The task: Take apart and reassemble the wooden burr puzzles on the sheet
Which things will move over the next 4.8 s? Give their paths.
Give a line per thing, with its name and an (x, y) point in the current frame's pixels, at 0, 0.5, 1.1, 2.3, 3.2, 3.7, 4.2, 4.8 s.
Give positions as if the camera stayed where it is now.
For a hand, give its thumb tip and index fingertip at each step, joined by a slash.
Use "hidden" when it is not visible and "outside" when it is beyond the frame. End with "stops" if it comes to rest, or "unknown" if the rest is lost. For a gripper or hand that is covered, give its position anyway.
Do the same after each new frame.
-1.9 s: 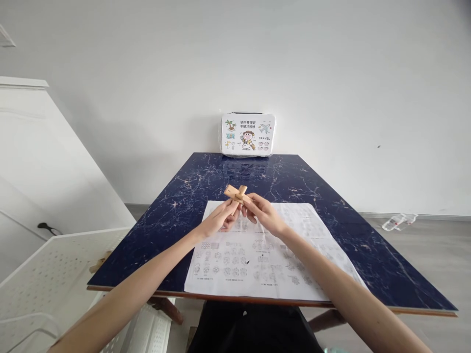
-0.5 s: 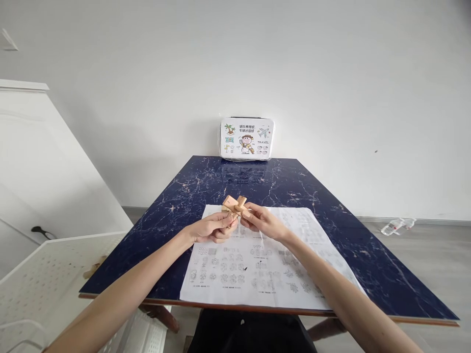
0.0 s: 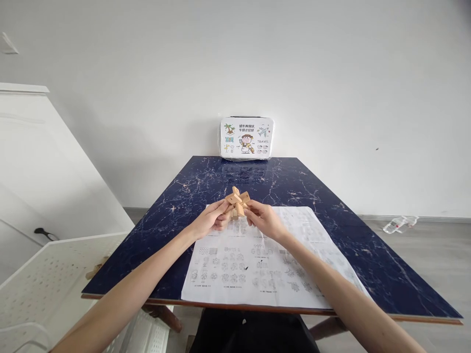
large wooden burr puzzle: (237, 202) (239, 204) (242, 210) (243, 213) (241, 213) (240, 215) (240, 215) (264, 190)
left hand: (229, 202)/(231, 212) (233, 205)/(238, 211) (235, 208)/(230, 220) (236, 212)/(236, 221) (236, 214)/(231, 226) (237, 214)/(229, 225) (235, 207)/(240, 216) (227, 197)/(228, 212)
right hand: (243, 209)/(243, 214) (246, 210)/(244, 213) (241, 230)/(241, 192) (241, 224)/(239, 196) (246, 232)/(238, 200) (242, 233)/(237, 203) (238, 233)/(236, 202) (267, 189)/(265, 185)

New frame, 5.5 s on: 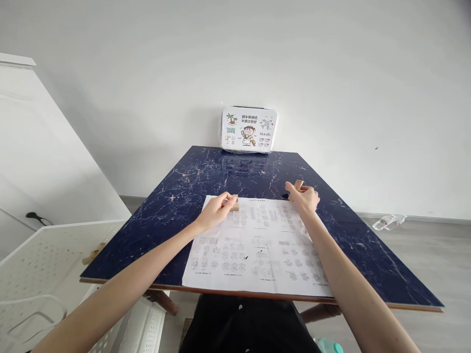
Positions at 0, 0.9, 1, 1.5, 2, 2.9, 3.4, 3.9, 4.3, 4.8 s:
small wooden burr puzzle: (233, 205) (230, 202) (229, 202) (230, 202) (229, 203) (223, 192) (220, 190) (229, 199) stops
notched wooden puzzle piece: hidden hidden hidden hidden hidden (235, 207) (236, 209) (244, 198) (247, 191) (238, 192)
left hand: (237, 199)/(232, 209) (234, 203)/(229, 194) (237, 210)/(232, 194) (238, 213)/(235, 195) (237, 213)/(234, 197) (229, 205)/(227, 184) (228, 201)/(226, 182) (234, 210)/(234, 189) stops

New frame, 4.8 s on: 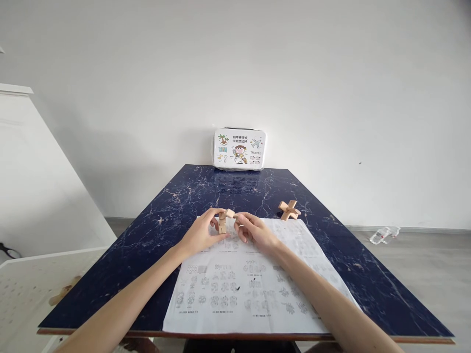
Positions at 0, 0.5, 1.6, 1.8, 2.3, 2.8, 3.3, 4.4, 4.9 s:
small wooden burr puzzle: (222, 225) (223, 227) (225, 231) (226, 230) (227, 229) (224, 227) (224, 228) (217, 211) (219, 212)
notched wooden puzzle piece: (230, 214) (224, 227) hidden hidden hidden hidden hidden hidden hidden
left hand: (229, 235)/(226, 212) (230, 236)/(228, 216) (233, 242)/(231, 220) (233, 243)/(232, 221) (236, 242)/(229, 219) (235, 241)/(228, 219) (234, 242)/(229, 220) (226, 219)/(216, 205) (227, 221)/(219, 207)
right hand: (239, 216)/(234, 220) (232, 226)/(229, 227) (232, 221)/(238, 233) (233, 218)/(238, 234) (235, 215)/(236, 230) (232, 222)/(238, 230) (232, 222)/(242, 232) (227, 244)/(223, 232) (235, 232)/(232, 224)

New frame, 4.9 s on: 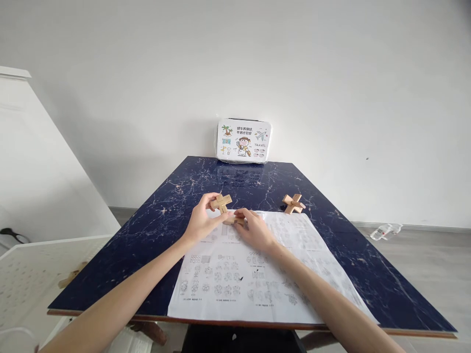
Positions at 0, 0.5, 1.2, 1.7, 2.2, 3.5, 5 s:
small wooden burr puzzle: (222, 203) (222, 204) (225, 207) (225, 208) (226, 208) (228, 216) (226, 222)
notched wooden puzzle piece: (233, 221) (246, 204) (244, 207) (236, 209) (234, 211) hidden hidden
left hand: (230, 213)/(222, 198) (231, 212)/(222, 198) (234, 218)/(227, 202) (235, 219)/(225, 201) (235, 221)/(225, 201) (234, 230)/(231, 209) (231, 227)/(224, 218)
right hand: (237, 223)/(234, 216) (247, 202)/(242, 204) (246, 203)/(239, 207) (241, 208)/(236, 209) (237, 213)/(236, 209) (236, 219)/(232, 217) (231, 225)/(233, 223)

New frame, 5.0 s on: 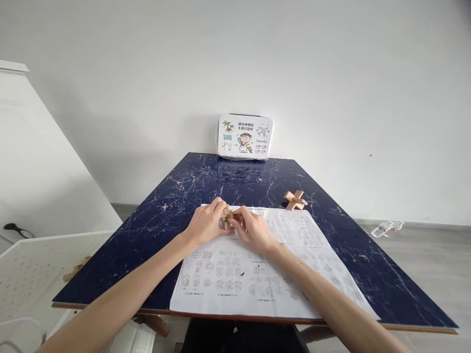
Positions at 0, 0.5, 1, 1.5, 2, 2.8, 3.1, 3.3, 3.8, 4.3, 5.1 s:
small wooden burr puzzle: (227, 218) (226, 218) (224, 216) (226, 214) (229, 217) (249, 194) (272, 195) (278, 199) stops
left hand: (232, 223)/(225, 214) (232, 224)/(226, 216) (234, 224)/(224, 211) (241, 229)/(228, 208) (241, 234)/(231, 212) (236, 216)/(229, 198) (236, 219)/(233, 209) (236, 220)/(233, 216) (235, 222)/(234, 221) (235, 226)/(232, 228) (236, 226)/(232, 228)
right hand: (232, 221)/(234, 219) (234, 221)/(233, 220) (234, 215)/(233, 213) (236, 213)/(236, 213) (238, 211)/(243, 222) (254, 195)/(255, 202) (269, 195)/(268, 197) (272, 195)/(269, 196) (248, 200)/(251, 206) (239, 207)/(243, 212) (238, 208)/(242, 214)

